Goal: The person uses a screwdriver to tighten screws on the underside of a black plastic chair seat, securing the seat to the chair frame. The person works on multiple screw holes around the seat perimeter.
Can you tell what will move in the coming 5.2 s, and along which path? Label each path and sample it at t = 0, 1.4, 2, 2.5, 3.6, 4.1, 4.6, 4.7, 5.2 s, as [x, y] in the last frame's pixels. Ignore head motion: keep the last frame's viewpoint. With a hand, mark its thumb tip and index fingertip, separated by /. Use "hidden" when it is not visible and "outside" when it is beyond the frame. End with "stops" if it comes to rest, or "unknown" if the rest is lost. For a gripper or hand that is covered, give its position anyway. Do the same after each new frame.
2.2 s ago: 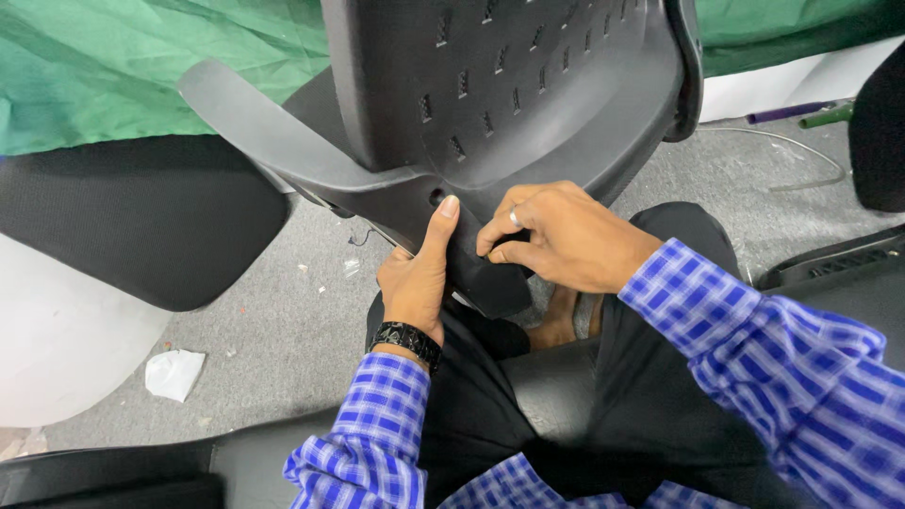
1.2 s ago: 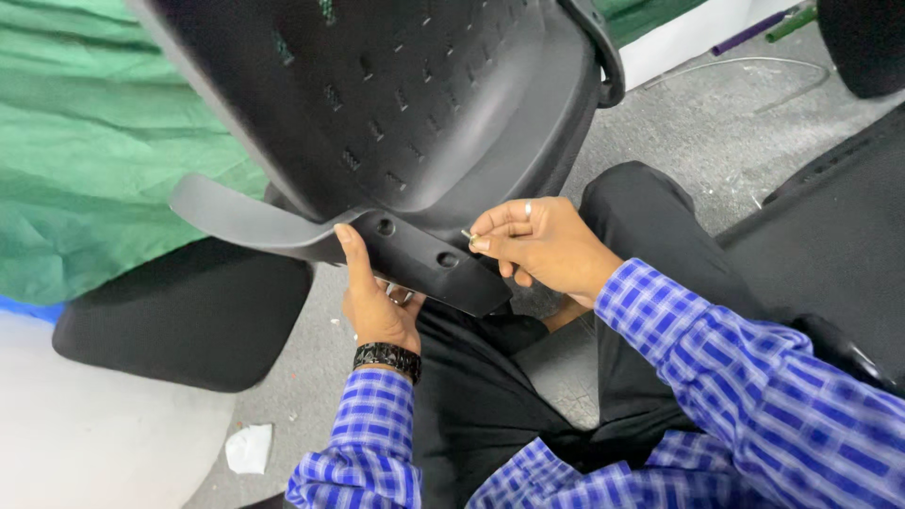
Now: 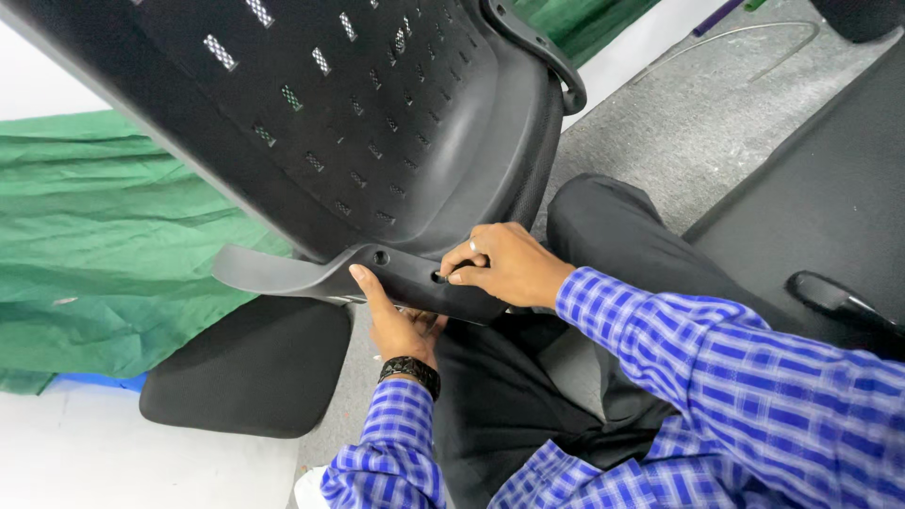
black plastic office chair: [375, 156] [401, 172] [410, 170] [376, 187] [389, 193] [396, 193] [408, 188] [409, 190] [412, 194]
red and black screwdriver: hidden hidden hidden [891, 343] outside outside [560, 266] [547, 270] [535, 273]
small metal screw: [440, 274] [438, 281] [424, 286] stops
left hand: [355, 271]/[407, 279] [371, 272]/[429, 283] [379, 268]/[431, 313] [349, 288]/[414, 306] [360, 283]/[420, 279] [369, 277]/[433, 309] [380, 278]/[443, 303] [380, 278]/[444, 309] [382, 282]/[441, 311]
right hand: [452, 281]/[448, 270] [449, 274]/[458, 266] [591, 223]/[595, 213] [867, 275]/[879, 260] outside [899, 285]/outside [562, 286]/[564, 275] [540, 290]/[543, 270] [526, 294]/[530, 274]

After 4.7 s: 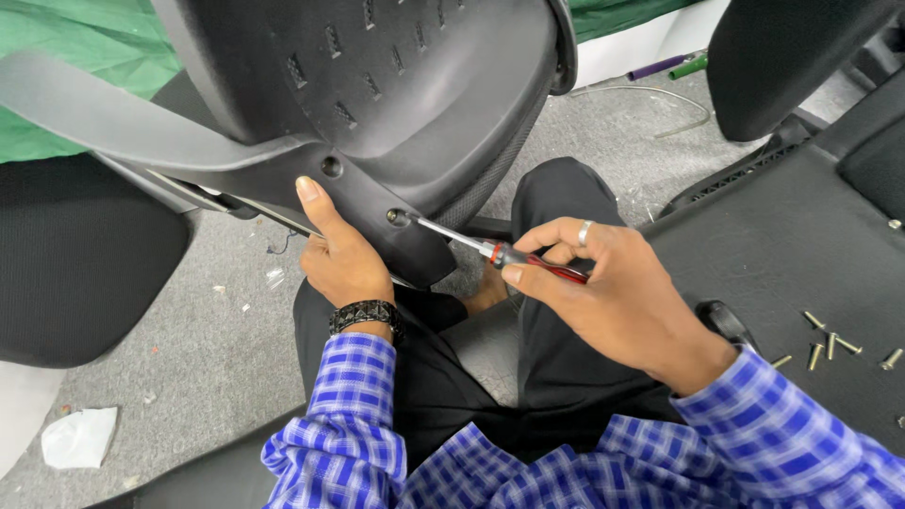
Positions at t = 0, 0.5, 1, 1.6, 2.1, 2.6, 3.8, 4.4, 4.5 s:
black plastic office chair: [389, 92] [391, 99] [396, 104] [397, 99] [396, 102] [395, 101] [402, 100] [407, 95] [407, 92]
left hand: [306, 179]/[363, 249] [306, 185]/[361, 251] [312, 187]/[364, 254] [313, 186]/[362, 253] [310, 188]/[362, 248] [310, 188]/[357, 250] [332, 189]/[369, 224] [341, 189]/[359, 245] [344, 184]/[361, 241]
right hand: [510, 274]/[514, 253] [492, 272]/[498, 252] [502, 265]/[515, 265] [494, 268]/[517, 253] [493, 268]/[522, 250] [494, 267]/[521, 254] [509, 258]/[517, 246] [521, 240]/[535, 267] [516, 241]/[524, 273]

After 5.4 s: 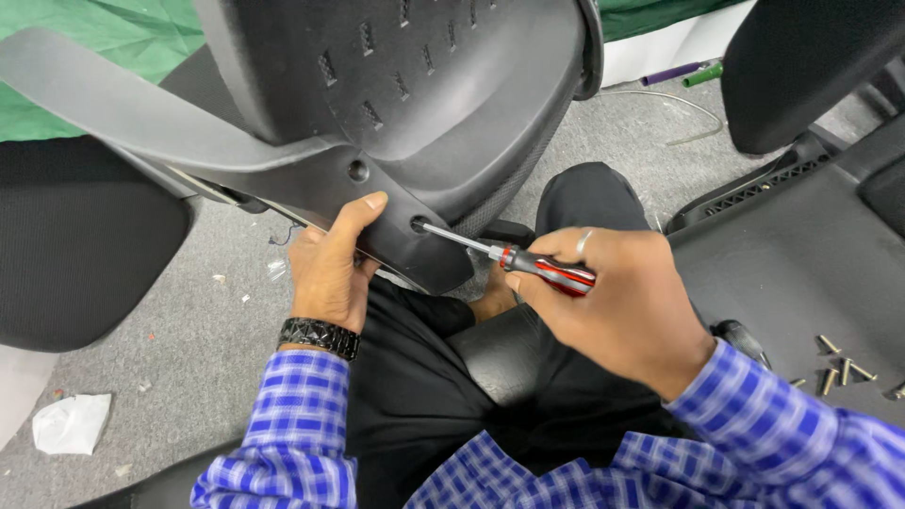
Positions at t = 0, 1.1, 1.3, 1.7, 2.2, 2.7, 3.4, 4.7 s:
black plastic office chair: [421, 95] [414, 105] [413, 106] [410, 105] [406, 88] [382, 101] [388, 86] [383, 82]
red and black screwdriver: [515, 259] [502, 272] [504, 281] [502, 280] [520, 281] [578, 258] [533, 254] [568, 227]
left hand: [373, 200]/[370, 193] [378, 214]/[374, 206] [377, 214]/[372, 204] [373, 214]/[372, 207] [369, 221]/[363, 200] [295, 240]/[298, 246] [318, 229]/[320, 235] [327, 221]/[323, 228]
right hand: [516, 276]/[523, 255] [508, 278]/[515, 300] [518, 262]/[512, 301] [498, 290]/[507, 318] [513, 303]/[522, 288] [578, 283]/[583, 273] [522, 277]/[525, 275] [545, 241]/[556, 272]

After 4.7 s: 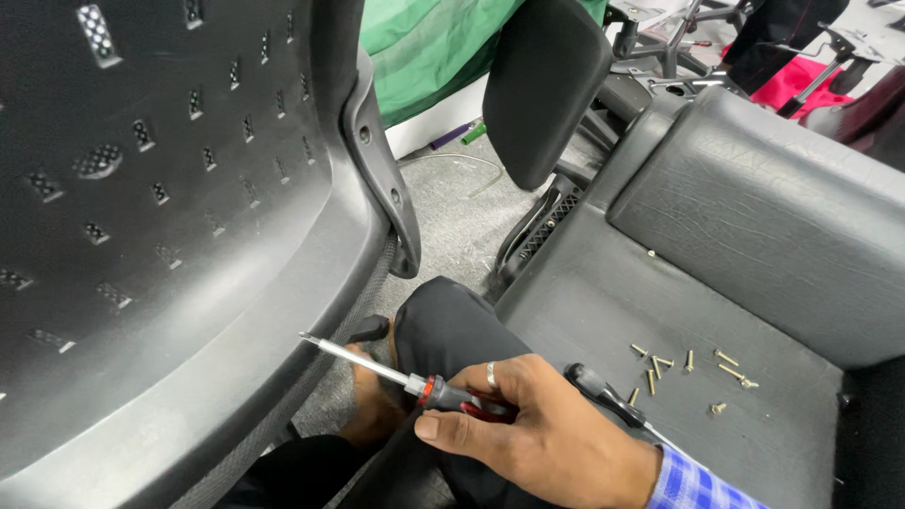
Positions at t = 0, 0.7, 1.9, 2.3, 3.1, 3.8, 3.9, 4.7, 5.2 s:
black plastic office chair: [184, 269] [53, 373] [53, 373] [53, 373] [53, 373] [53, 373] [53, 373] [53, 373] outside
red and black screwdriver: [438, 394] [431, 374] [440, 359] [425, 357] [361, 432] [368, 439] [369, 436] [336, 494] outside
small metal screw: hidden hidden [642, 365] [575, 340] [395, 330] [387, 322] [387, 323] [356, 393] [314, 411]
left hand: [149, 449]/[144, 461] [228, 385]/[208, 405] [400, 302]/[405, 320] [384, 296]/[395, 322] [371, 315]/[387, 324] [375, 334]/[399, 295] [365, 327]/[395, 298] [346, 380]/[354, 359] [302, 390]/[307, 394]
right hand: [422, 426]/[444, 444] [422, 403]/[440, 428] [644, 371]/[649, 368] [582, 351]/[586, 353] [399, 343]/[394, 317] [381, 336]/[378, 282] [388, 338]/[381, 285] [405, 198]/[398, 244] [354, 268]/[363, 267]

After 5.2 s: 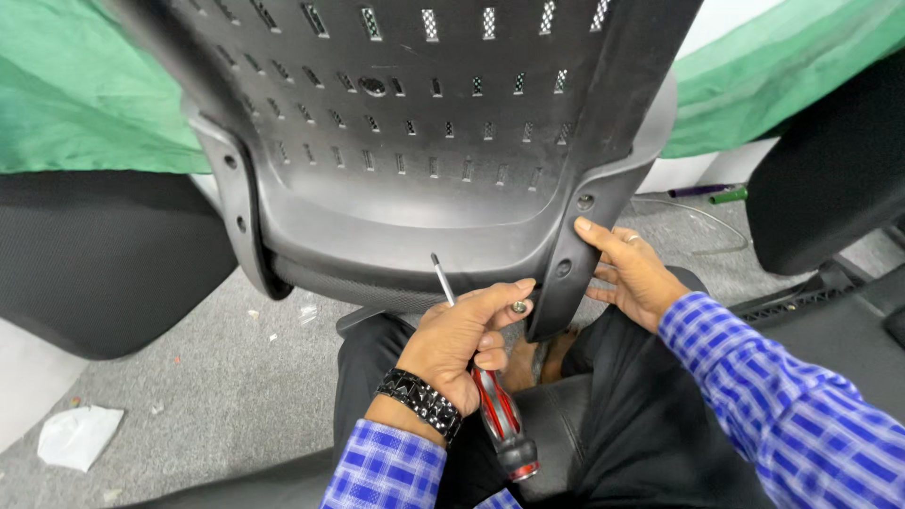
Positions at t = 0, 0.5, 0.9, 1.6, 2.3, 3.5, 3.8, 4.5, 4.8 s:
black plastic office chair: [410, 163] [422, 157] [412, 158] [452, 190] stops
red and black screwdriver: [484, 375] [466, 372] [477, 368] [514, 379] [490, 409] [477, 340] [438, 329] stops
small metal screw: [519, 305] [495, 304] [493, 302] [517, 310] [540, 318] [496, 305] stops
left hand: [522, 285]/[517, 292] [495, 284]/[487, 295] [489, 285]/[484, 296] [547, 295]/[538, 308] [534, 329]/[536, 332] [496, 318]/[493, 307] [495, 312]/[470, 310] [484, 310]/[475, 294] [489, 313]/[475, 298]
right hand: [584, 222]/[582, 228] [557, 225]/[547, 236] [548, 211]/[538, 223] [588, 293]/[597, 318] [555, 317]/[539, 317] [561, 298]/[563, 310] [563, 296]/[564, 306] [533, 285]/[540, 289] [526, 284]/[545, 282]

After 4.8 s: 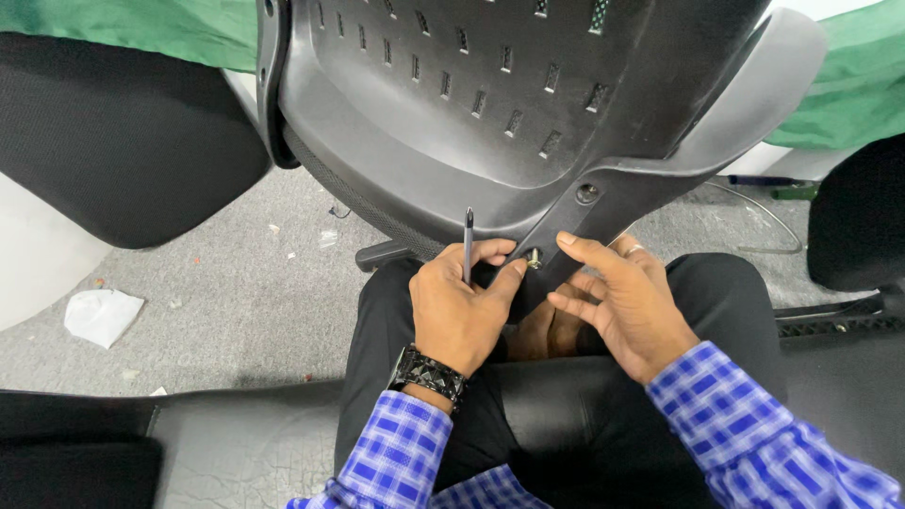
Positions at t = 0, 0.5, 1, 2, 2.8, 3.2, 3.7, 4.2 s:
right hand: [565, 241]/[582, 243] [539, 256]/[593, 250] [543, 254]/[574, 255] [543, 254]/[582, 267] [544, 254]/[580, 259] [547, 255]/[580, 260] [547, 257]/[566, 258] [547, 250]/[555, 254]

